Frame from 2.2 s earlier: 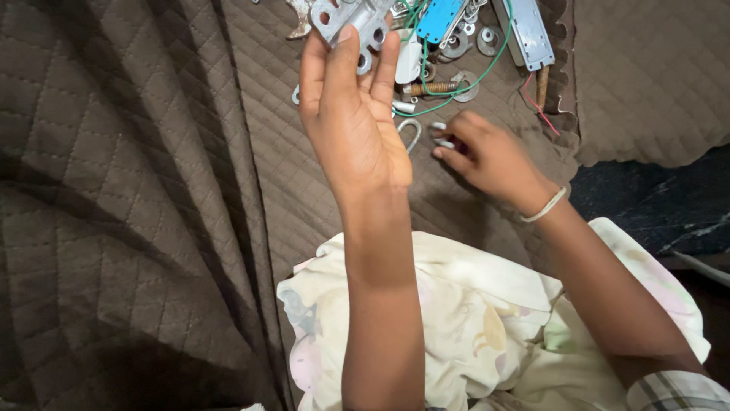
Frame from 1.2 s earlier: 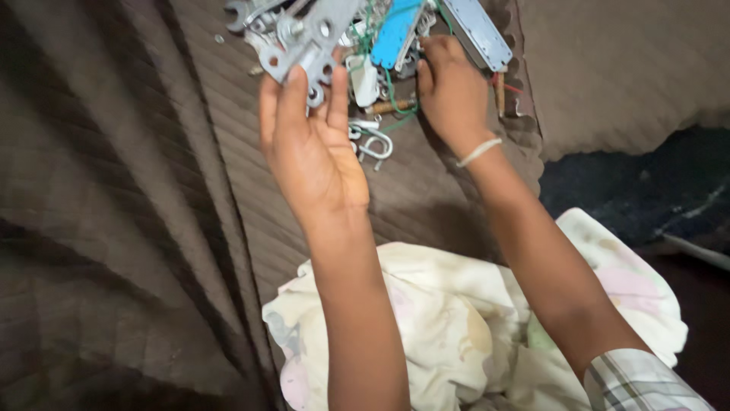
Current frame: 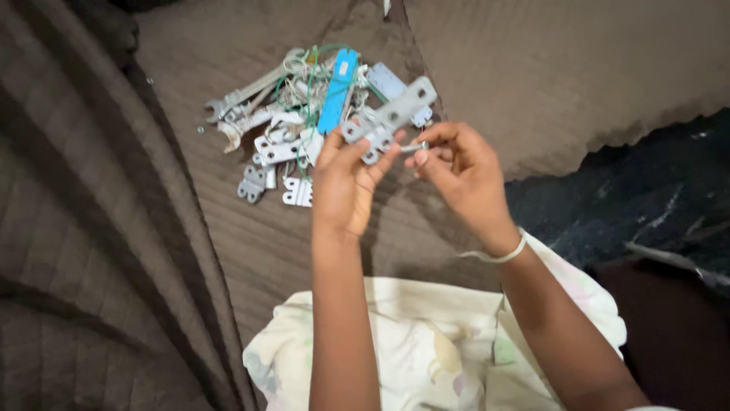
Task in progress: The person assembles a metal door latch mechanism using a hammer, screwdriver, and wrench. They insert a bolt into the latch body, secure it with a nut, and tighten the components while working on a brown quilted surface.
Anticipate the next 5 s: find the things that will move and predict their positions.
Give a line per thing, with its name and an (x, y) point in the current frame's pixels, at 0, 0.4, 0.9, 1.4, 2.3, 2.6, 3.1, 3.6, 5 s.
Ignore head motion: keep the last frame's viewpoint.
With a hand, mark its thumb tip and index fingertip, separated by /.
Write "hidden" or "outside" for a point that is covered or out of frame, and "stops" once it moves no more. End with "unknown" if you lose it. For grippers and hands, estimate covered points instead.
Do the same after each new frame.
long silver latch body with holes: (388, 118) (412, 101) (415, 110) (414, 142) (386, 169) (384, 171) (402, 177) (405, 178) (411, 162)
thin silver bolt: (413, 147) (435, 147) (442, 142) (441, 142) (409, 142) (407, 145) (416, 141) (408, 137) hidden
left hand: (364, 142)/(363, 120) (377, 135)/(378, 98) (385, 140)/(371, 117) (396, 147)/(391, 134) (340, 135)/(385, 112) (331, 142)/(399, 109) (370, 128)/(428, 117) (381, 131)/(416, 119) (401, 133)/(406, 125)
right hand: (422, 154)/(422, 139) (437, 158)/(445, 138) (449, 154)/(462, 136) (448, 143)/(463, 134) (419, 138)/(423, 130) (416, 142)/(422, 131) (423, 141)/(434, 129) (410, 146)/(422, 132) (413, 137)/(415, 111)

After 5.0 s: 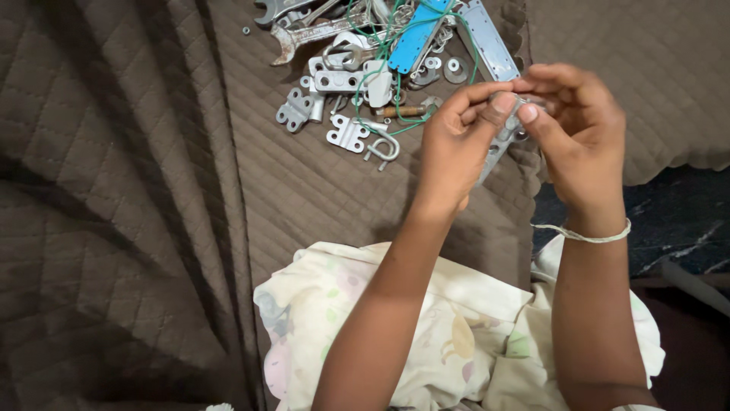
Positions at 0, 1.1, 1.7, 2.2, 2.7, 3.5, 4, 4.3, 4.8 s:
long silver latch body with holes: (502, 137) (497, 145) (506, 112) (509, 114) (385, 108) (263, 133) (324, 119) (434, 132) (491, 167)
thin silver bolt: hidden (522, 104) (529, 99) (526, 95) (356, 62) (208, 113) (337, 96) (410, 86) (499, 124)
left hand: (506, 99)/(511, 91) (490, 86)/(519, 94) (531, 106)/(515, 91) (513, 96)/(504, 90) (333, 85)/(340, 81) (191, 124)/(210, 116) (272, 89)/(287, 83) (395, 80)/(410, 84) (489, 114)/(485, 120)
right hand: (522, 109)/(536, 77) (529, 111)/(525, 102) (529, 102)/(531, 93) (534, 112)/(535, 104) (438, 136)/(440, 120) (301, 112)/(309, 102) (368, 120)/(366, 104) (517, 147)/(515, 133) (544, 136)/(558, 111)

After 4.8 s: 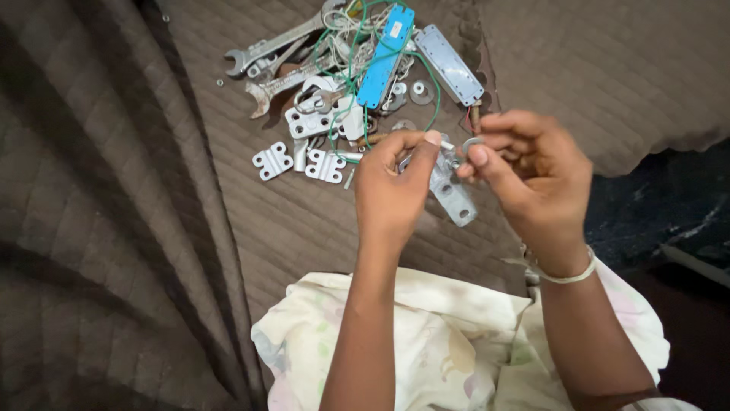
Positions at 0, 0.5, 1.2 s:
small silver nut: (472, 145) (454, 157) (450, 145)
right hand: (482, 155)/(490, 130) (461, 158)/(462, 144) (460, 142)/(459, 128)

